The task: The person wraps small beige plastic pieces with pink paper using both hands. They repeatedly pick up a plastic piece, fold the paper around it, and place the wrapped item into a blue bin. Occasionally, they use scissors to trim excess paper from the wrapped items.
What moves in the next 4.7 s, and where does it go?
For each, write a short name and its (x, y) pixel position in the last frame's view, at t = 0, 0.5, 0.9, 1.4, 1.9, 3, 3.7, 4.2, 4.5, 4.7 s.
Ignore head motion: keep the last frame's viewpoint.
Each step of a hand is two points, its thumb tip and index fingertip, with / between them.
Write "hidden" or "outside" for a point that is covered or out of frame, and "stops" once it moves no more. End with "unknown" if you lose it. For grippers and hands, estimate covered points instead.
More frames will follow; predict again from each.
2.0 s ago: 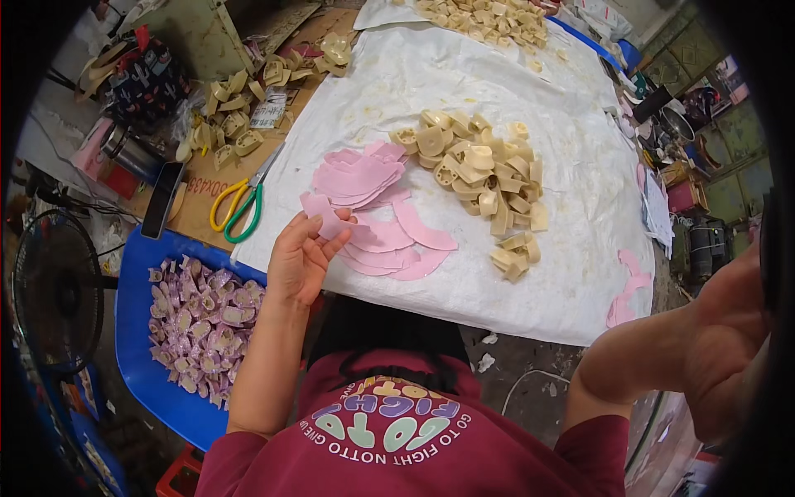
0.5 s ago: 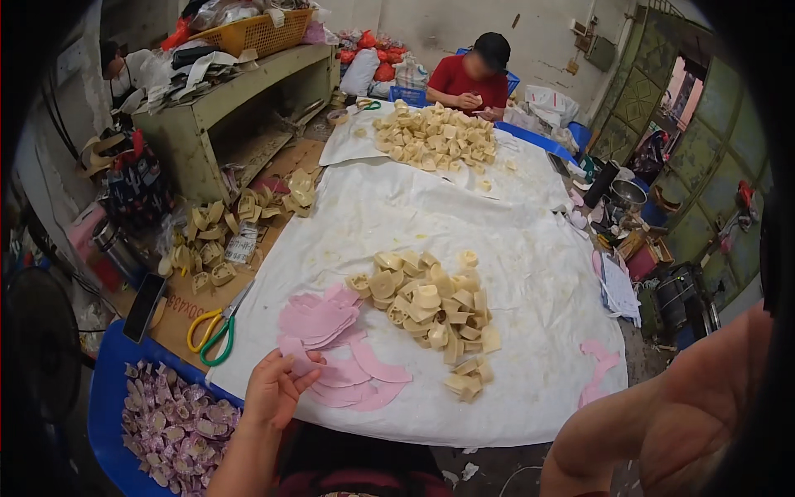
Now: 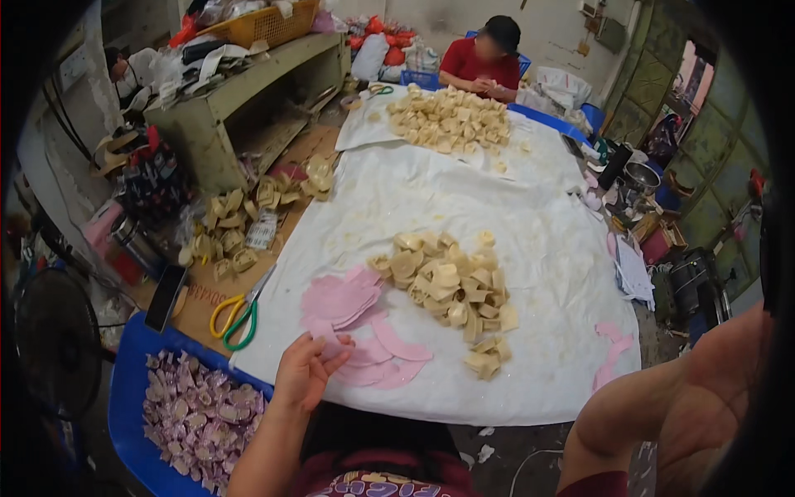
pink curved paper strip: (328, 340) (338, 344) (436, 333) (460, 339) (432, 296) (360, 313) (365, 351) (367, 347) (373, 343) (382, 353)
beige plastic piece: hidden hidden (473, 363) (493, 356) (431, 335) (358, 383) (392, 381) (390, 365) (392, 353) (396, 353)
left hand: (322, 341)/(331, 330) (336, 343)/(344, 338) (425, 323)/(440, 323) (445, 329)/(456, 328) (418, 289)/(432, 288) (340, 306)/(357, 293) (345, 344)/(379, 322) (359, 350)/(377, 331) (363, 348)/(379, 336) (374, 358)/(388, 343)

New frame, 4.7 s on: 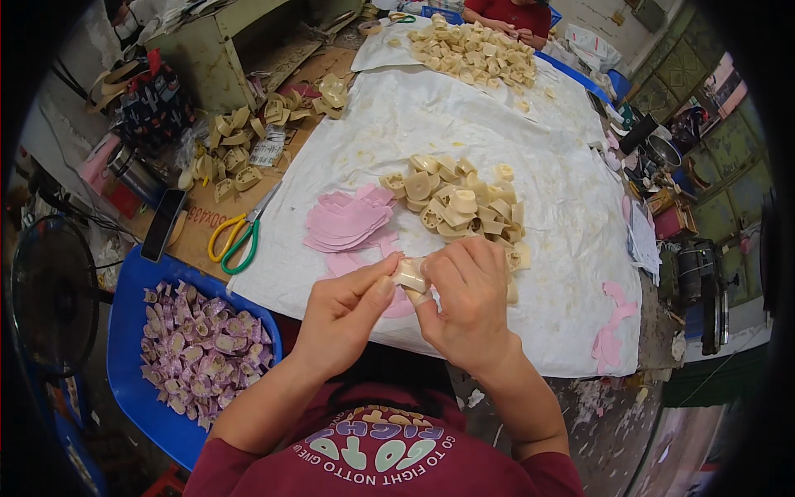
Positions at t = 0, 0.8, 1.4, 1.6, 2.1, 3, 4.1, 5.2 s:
pink curved paper strip: (395, 273) (399, 268) (387, 285) (417, 266) (435, 284) (406, 267) (390, 264) (410, 270)
beige plastic piece: (411, 275) (414, 278) (408, 281) (395, 283) (417, 291) (413, 281) (394, 274) (412, 278)
left hand: (386, 279)/(401, 264) (392, 264)/(410, 256) (392, 291)/(393, 277) (384, 302)/(379, 285) (397, 306)/(411, 293) (408, 278)/(402, 266) (384, 262)/(390, 227) (395, 267)/(396, 222)
right hand: (431, 292)/(429, 274) (413, 282)/(423, 269) (411, 298)/(423, 262) (435, 293)/(458, 236) (448, 297)/(432, 269) (424, 286)/(416, 265) (406, 288)/(404, 245) (407, 294)/(413, 251)

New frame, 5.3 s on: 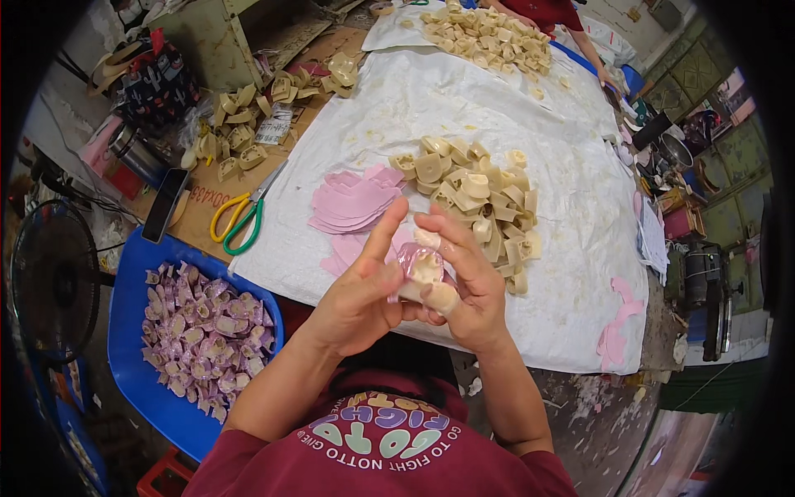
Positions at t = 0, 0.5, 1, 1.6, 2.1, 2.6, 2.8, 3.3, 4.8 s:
pink curved paper strip: (420, 258) (418, 270) (418, 287) (422, 264) (414, 251) (394, 252) (376, 241) hidden hidden
beige plastic piece: (424, 267) (409, 270) (416, 287) (422, 266) (414, 253) (393, 256) (378, 254) hidden hidden
pink curved paper strip: hidden hidden hidden hidden hidden hidden hidden (370, 257) (438, 230)
left hand: (403, 263)/(405, 204) (414, 298)/(416, 209) (390, 297)/(414, 258) (430, 280)/(406, 250) (431, 269)/(403, 240) (405, 265)/(392, 244) (351, 231)/(397, 248) (255, 257)/(259, 273) (404, 217)/(427, 214)
right hand: (424, 283)/(426, 235) (435, 258)/(418, 238) (432, 273)/(424, 263) (448, 248)/(431, 243) (438, 250)/(425, 229) (410, 262)/(407, 227) (384, 271)/(388, 221) (389, 277)/(394, 237) (418, 306)/(434, 263)

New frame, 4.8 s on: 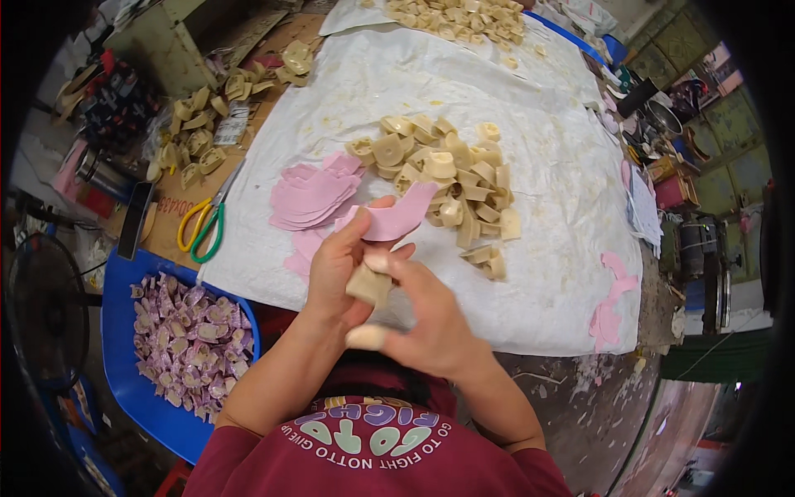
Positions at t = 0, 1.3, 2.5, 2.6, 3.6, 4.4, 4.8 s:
pink curved paper strip: (395, 220) (313, 262) (347, 278) (345, 280) (371, 298) (347, 277) (349, 275)
beige plastic piece: (370, 283) (360, 276) (372, 283) (371, 284) (367, 321) (362, 278) (374, 293)
left hand: (358, 209)/(386, 202) (330, 256)/(350, 242) (348, 268)/(366, 254) (344, 269)/(364, 254) (349, 334)/(342, 329) (352, 290)/(354, 282) (372, 280)/(359, 272)
right hand: (378, 305)/(391, 257) (379, 286)/(380, 269) (376, 290)/(377, 277) (378, 287)/(378, 276) (414, 297)/(395, 264) (378, 297)/(378, 269) (393, 287)/(388, 270)

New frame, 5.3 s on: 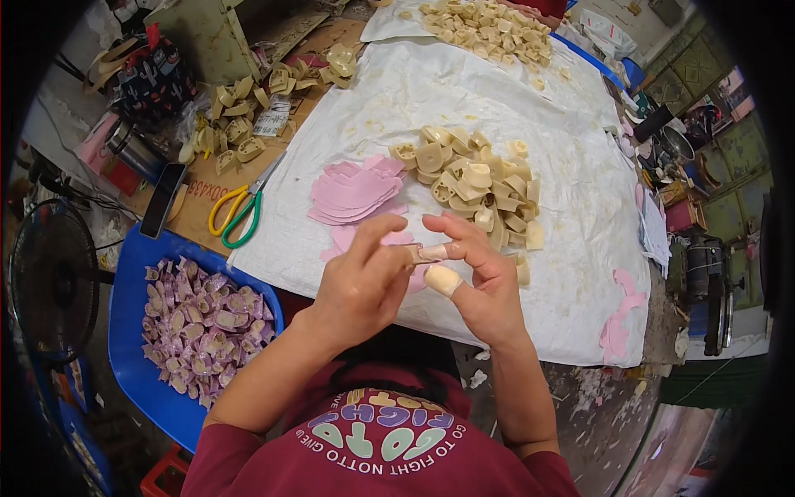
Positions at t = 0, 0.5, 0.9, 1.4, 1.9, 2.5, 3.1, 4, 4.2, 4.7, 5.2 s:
pink curved paper strip: (416, 263) (404, 243) (430, 245) (412, 252) (426, 258) (416, 294) (418, 309) (428, 262) (421, 255) (404, 256) (425, 275)
beige plastic piece: (416, 255) (418, 253) (426, 260) (410, 265) (435, 274) (420, 289) (418, 306) (428, 264) (421, 256) (402, 261) (433, 284)
left hand: (405, 265)/(409, 251) (392, 238)/(409, 201) (414, 226)/(430, 182) (412, 226)/(413, 194) (418, 265)/(415, 200) (419, 315)/(431, 219) (392, 320)/(420, 273) (437, 277)/(407, 250) (429, 268)/(399, 242) (418, 274)/(398, 234) (410, 300)/(399, 253)
right hand: (437, 271)/(432, 257) (440, 258)/(433, 216) (434, 249)/(424, 207) (417, 262)/(413, 220) (432, 285)/(429, 228) (453, 262)/(428, 249) (437, 294)/(424, 281) (458, 246)/(439, 230) (450, 248)/(431, 231) (418, 264)/(408, 230) (444, 282)/(419, 292)

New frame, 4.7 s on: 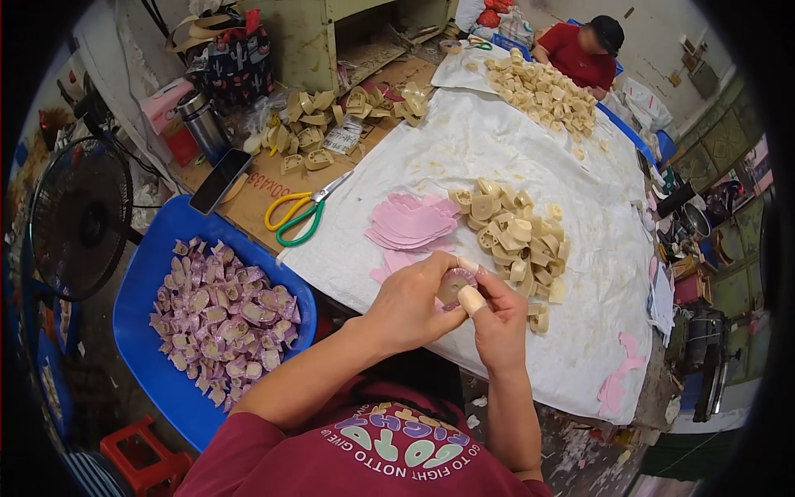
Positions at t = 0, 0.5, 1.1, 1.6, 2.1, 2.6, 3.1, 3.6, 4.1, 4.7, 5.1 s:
pink curved paper strip: (455, 285) (474, 302) hidden hidden hidden hidden hidden hidden hidden hidden hidden
beige plastic piece: (452, 288) (479, 311) hidden hidden hidden hidden hidden hidden hidden hidden hidden
pink curved paper strip: hidden (443, 311) (443, 311) (445, 327) (461, 334) (466, 321) (455, 310) (492, 258) (470, 239) (442, 276) (422, 258)
beige plastic piece: hidden hidden (529, 309) (529, 309) (529, 309) (529, 309) (529, 309) (499, 295) (463, 269) (461, 307) (400, 313)
beige plastic piece: hidden hidden (542, 320) (542, 320) (542, 320) (542, 320) (542, 320) (549, 310) (555, 301) stops
left hand: (463, 302)/(454, 265) (460, 321)/(460, 279) (221, 312)/(208, 301) (419, 310)/(429, 269) (488, 315)/(497, 320) (480, 296)/(488, 310) (465, 283)/(477, 285) (504, 247)/(512, 246) (466, 226)/(480, 232) (439, 263)/(465, 277) (400, 246)/(432, 243)
right hand: (465, 293)/(462, 263) (489, 310)/(464, 316) (486, 325)/(491, 312) (481, 329)/(483, 318) (500, 345)/(504, 329) (500, 323)/(517, 299) (544, 327)/(568, 308) (493, 308)/(515, 286) (530, 334)/(550, 312) (469, 323)/(471, 297) (398, 334)/(416, 289)

